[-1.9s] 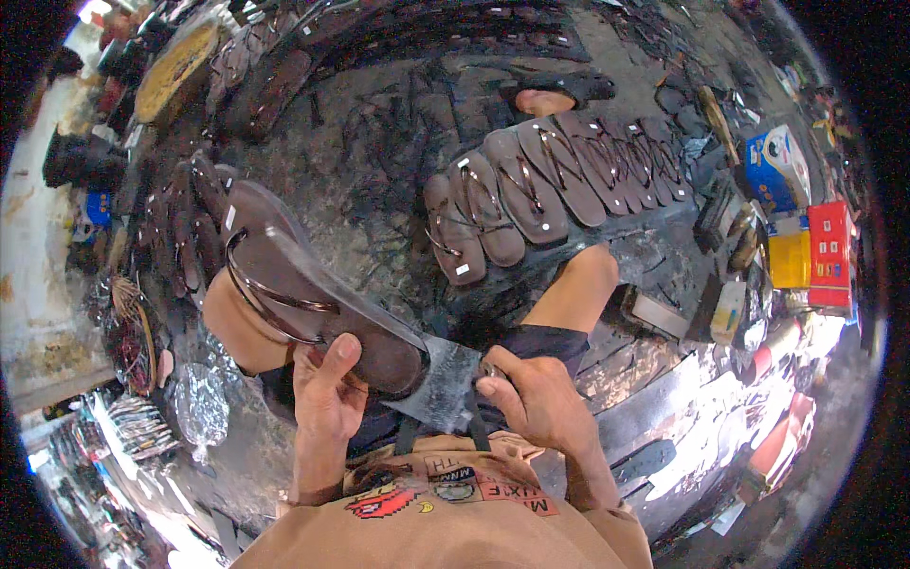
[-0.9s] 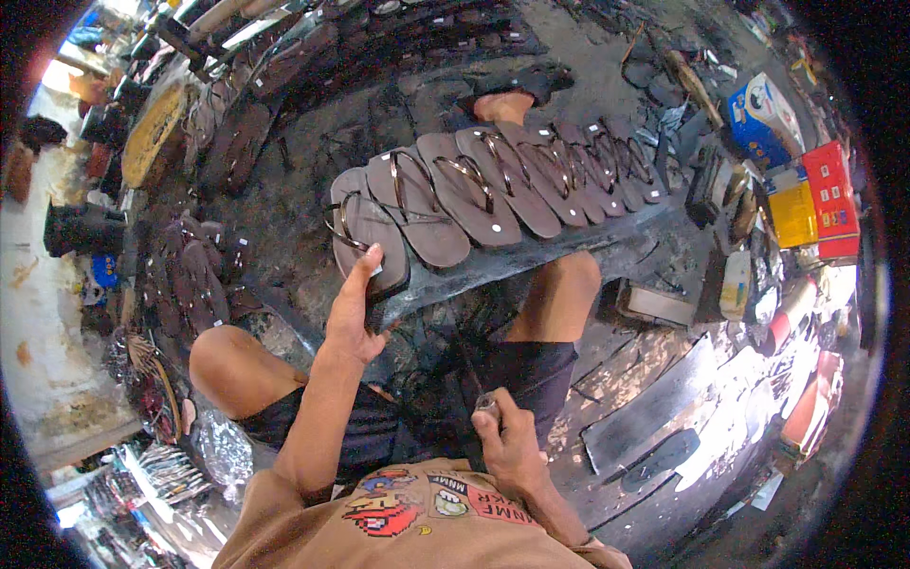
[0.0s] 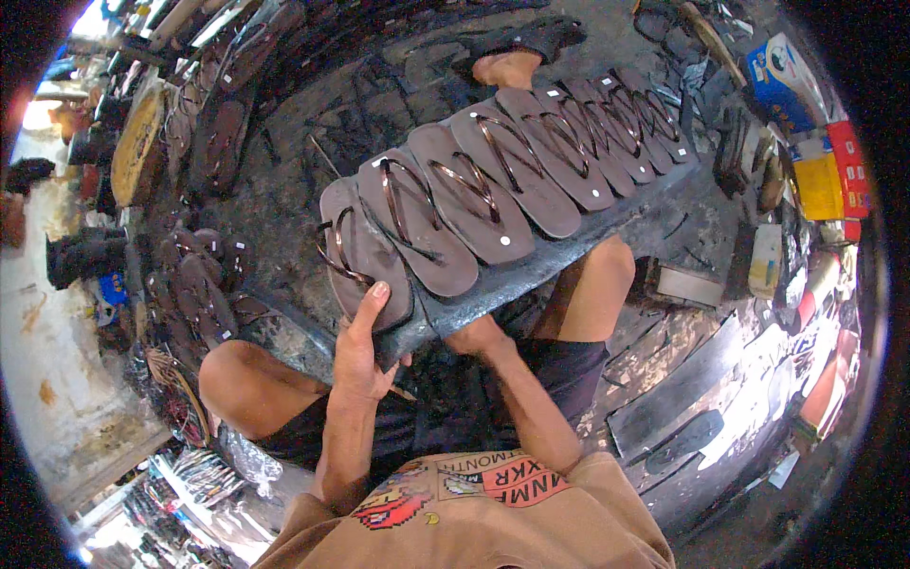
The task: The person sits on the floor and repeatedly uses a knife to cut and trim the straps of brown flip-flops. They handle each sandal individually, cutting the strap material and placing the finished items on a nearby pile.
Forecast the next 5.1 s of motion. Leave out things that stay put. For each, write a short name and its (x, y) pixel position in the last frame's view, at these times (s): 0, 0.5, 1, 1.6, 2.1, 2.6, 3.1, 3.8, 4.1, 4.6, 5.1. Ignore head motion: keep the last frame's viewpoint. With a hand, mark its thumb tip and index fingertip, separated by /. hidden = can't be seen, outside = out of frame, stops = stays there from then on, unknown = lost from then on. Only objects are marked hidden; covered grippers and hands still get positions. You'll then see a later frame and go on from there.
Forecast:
long-bladed knife: (355, 206) (346, 195) (356, 101) (409, 412) (261, 376) (381, 343) (361, 390) (279, 289) (299, 199) (419, 451) (333, 304)
brown flip-flop: (363, 256) (356, 272) (315, 355) (320, 483) (317, 465) (224, 387) (274, 388) (285, 367) (308, 374) (344, 475) (335, 461)
brown flip-flop: (415, 225) (411, 241) (434, 248) stops
brown flip-flop: (469, 192) (463, 205) (462, 218) stops
brown flip-flop: (519, 171) (513, 175) (498, 186) stops
black rubber sheet with attached flip-flops: (523, 192) (519, 191) (544, 170) stops
left hand: (381, 283)/(385, 287) (364, 318)/(372, 317) (367, 420)/(358, 379) (264, 410)/(304, 400) (300, 414)/(301, 374) (244, 378)/(256, 346) (335, 418)/(317, 378) (312, 407)/(319, 393) (335, 415)/(329, 390) (267, 415)/(298, 392) (302, 421)/(303, 382)
right hand: (429, 318)/(420, 293) (366, 270)/(379, 265) (308, 322)/(318, 295) (473, 460)/(479, 447) (328, 364)/(360, 350) (462, 426)/(457, 400) (450, 428)/(467, 410) (363, 344)/(379, 330) (310, 337)/(316, 324) (483, 493)/(489, 477) (342, 315)/(349, 304)

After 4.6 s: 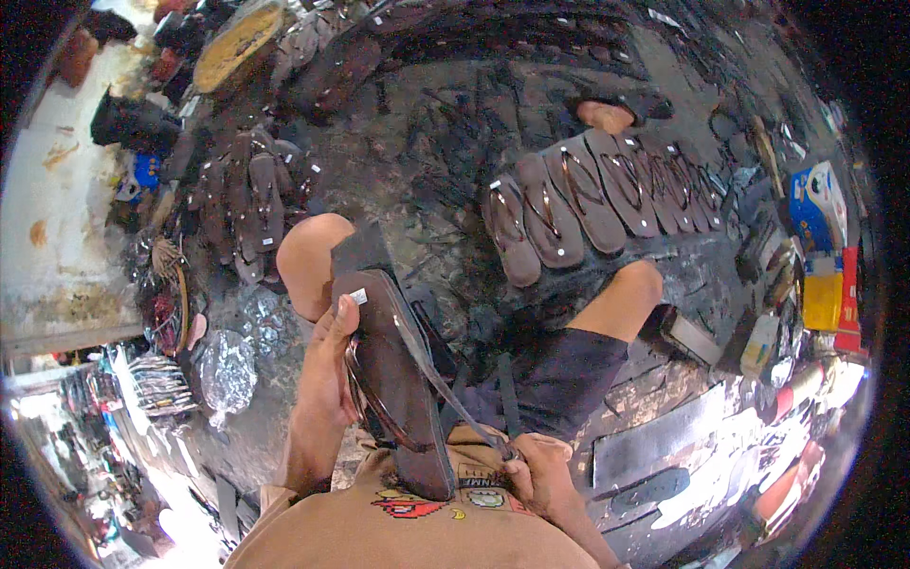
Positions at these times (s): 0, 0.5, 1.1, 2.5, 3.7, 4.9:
long-bladed knife: (451, 398) (437, 229) (443, 422) (560, 176) (513, 315) (465, 162)
brown flip-flop: (397, 384) (406, 362) (385, 447) (248, 250) hidden hidden
brown flip-flop: (510, 232) (510, 232) (510, 232) (510, 232) (469, 199) (461, 229)
brown flip-flop: (547, 213) (547, 213) (547, 213) (547, 213) (530, 192) (520, 214)
brown flip-flop: (586, 196) (586, 196) (586, 196) (586, 196) (578, 186) (566, 201)
black rubber sheet with attached flip-flops: (614, 199) (614, 199) (614, 199) (614, 199) (601, 199) (596, 211)
left hand: (337, 299)/(369, 294) (390, 307)/(386, 282) (417, 435)/(403, 416) (280, 285)/(284, 258) (484, 198)/(467, 213) (466, 226)/(472, 240)
right hand: (502, 454)/(509, 441) (444, 240)/(447, 236) (505, 455)/(514, 440) (558, 282)/(574, 272) (510, 341)/(517, 343) (483, 242)/(491, 232)

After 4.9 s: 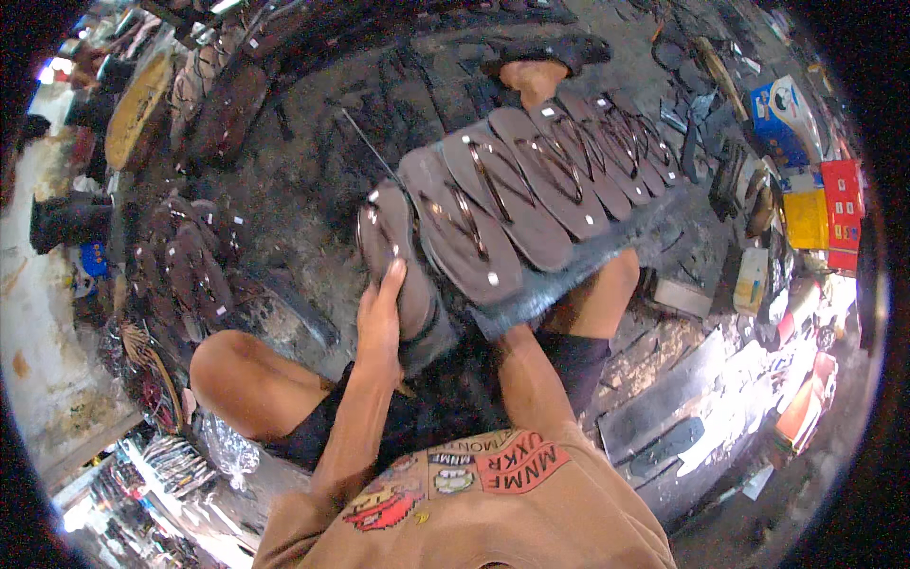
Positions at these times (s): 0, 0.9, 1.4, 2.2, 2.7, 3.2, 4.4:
long-bladed knife: (390, 171) (426, 418) (288, 325) (437, 495) (440, 323) (392, 373) (405, 406)
brown flip-flop: (395, 263) (368, 446) (360, 444) (402, 531) (269, 389) (317, 373) (336, 471)
black rubber sheet with attached flip-flops: (547, 199) (565, 182) stops
left hand: (398, 262)/(413, 266) (280, 373)/(315, 356) (318, 389)/(311, 357) (422, 547)/(397, 507) (297, 422)/(294, 379) (382, 431)/(354, 385) (278, 396)/(310, 380)
right hand: (430, 254)/(437, 239) (497, 473)/(500, 460) (378, 350)/(396, 341) (501, 497)/(497, 474) (521, 433)/(513, 408) (471, 425)/(486, 410) (478, 447)/(479, 425)

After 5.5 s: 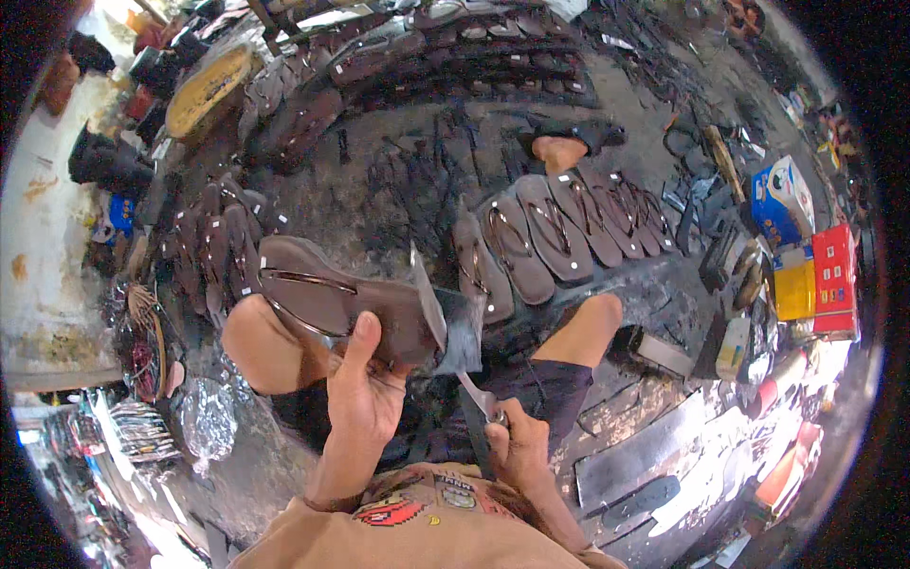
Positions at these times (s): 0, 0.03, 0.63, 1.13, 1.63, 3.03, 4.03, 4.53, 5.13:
long-bladed knife: (455, 358) (454, 366) (476, 241) (706, 339) (645, 330) (493, 368) (438, 220) (417, 168) (419, 179)
brown flip-flop: (350, 303) (351, 308) (370, 316) hidden hidden hidden hidden hidden hidden
brown flip-flop: (483, 266) (483, 266) (483, 266) (483, 266) (483, 266) (436, 225) (443, 231) (397, 265) (360, 364)
brown flip-flop: (518, 249) (518, 249) (518, 249) (518, 249) (518, 249) (484, 218) (482, 232) (482, 255) (482, 255)
black rubber sheet with attached flip-flops: (569, 236) (569, 236) (569, 236) (569, 236) (569, 236) (549, 233) (546, 236) (560, 230) (560, 230)
left hand: (361, 318)/(360, 294) (366, 330)/(364, 306) (424, 389)/(419, 344) outside (594, 455)/(611, 430) (443, 239)/(434, 243) (449, 245)/(442, 250) (369, 334)/(363, 311) (312, 296)/(304, 276)
right hand: (477, 409)/(490, 400) (485, 422)/(498, 412) (487, 260)/(480, 278) (685, 364)/(684, 354) (636, 371)/(634, 369) (487, 403)/(495, 406) (459, 315)/(456, 299) (406, 218)/(399, 224) (440, 327)/(448, 300)

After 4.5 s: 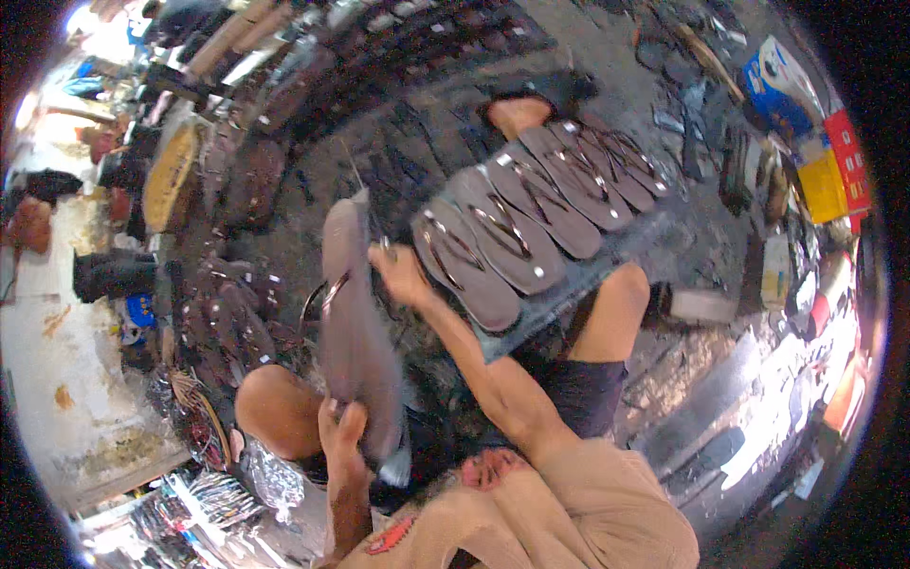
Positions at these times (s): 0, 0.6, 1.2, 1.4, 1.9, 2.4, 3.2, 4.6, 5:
long-bladed knife: (364, 196) (311, 262) (371, 385) (311, 373) (397, 131) (450, 419) (311, 238) (325, 267) (451, 492)
brown flip-flop: (355, 327) (339, 444) (332, 463) (326, 450) (130, 307) (294, 391) (346, 398) (312, 487) (362, 524)
left hand: (346, 407)/(346, 374) (274, 399)/(269, 373) (301, 412)/(319, 382) (302, 409)/(316, 382) (231, 392)/(230, 361) (314, 403)/(319, 377) (414, 458)/(387, 425) (296, 458)/(312, 434) (361, 504)/(368, 482)
right hand: (371, 252)/(370, 258) (393, 403)/(396, 370) (445, 416)/(472, 401) (384, 388)/(418, 371) (435, 222)/(432, 237) (503, 461)/(517, 447) (338, 327)/(343, 334) (393, 344)/(389, 354) (519, 516)/(529, 496)

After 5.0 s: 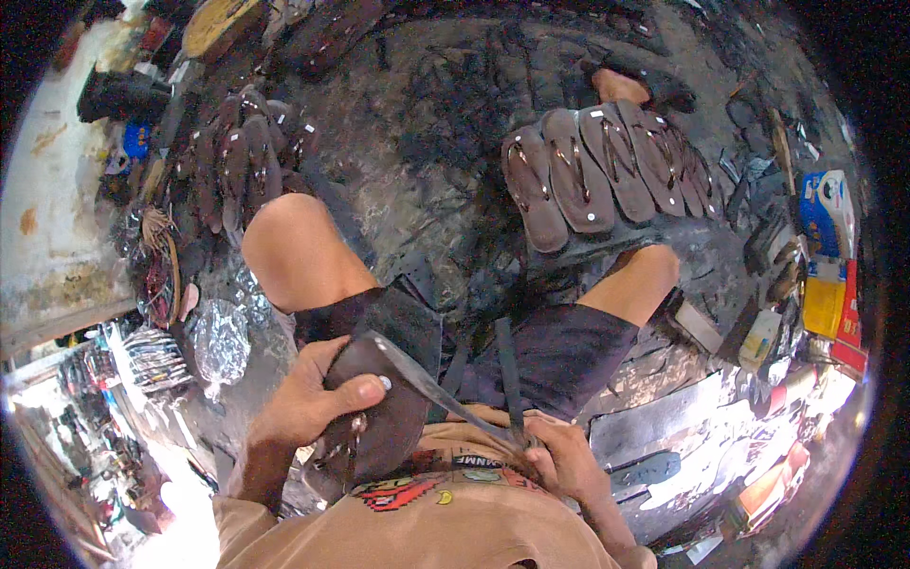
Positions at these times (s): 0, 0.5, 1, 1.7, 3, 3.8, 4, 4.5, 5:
long-bladed knife: (452, 405) (494, 211) (483, 361) (427, 289) (533, 289) (500, 118) (483, 97) (571, 65) (440, 352)
brown flip-flop: (370, 415) (278, 190) (362, 247) (352, 250) hidden hidden hidden hidden hidden
brown flip-flop: (533, 189) (533, 189) (533, 189) (533, 189) (492, 150) (496, 163) (486, 163) (446, 218) (383, 343)
left hand: (385, 387)/(385, 364) (329, 283)/(309, 232) (385, 307)/(392, 280) (401, 321)/(394, 289) (503, 152)/(489, 174) (501, 167)/(505, 185) (489, 167)/(489, 184) (418, 264)/(405, 228) (317, 258)/(353, 248)
right hand: (521, 451)/(530, 434) (494, 243)/(478, 250) (515, 435)/(523, 422) (472, 337)/(484, 330) (525, 318)/(530, 326) (505, 212)/(511, 197) (508, 196)/(511, 191) (477, 160)/(479, 147) (491, 429)/(497, 417)

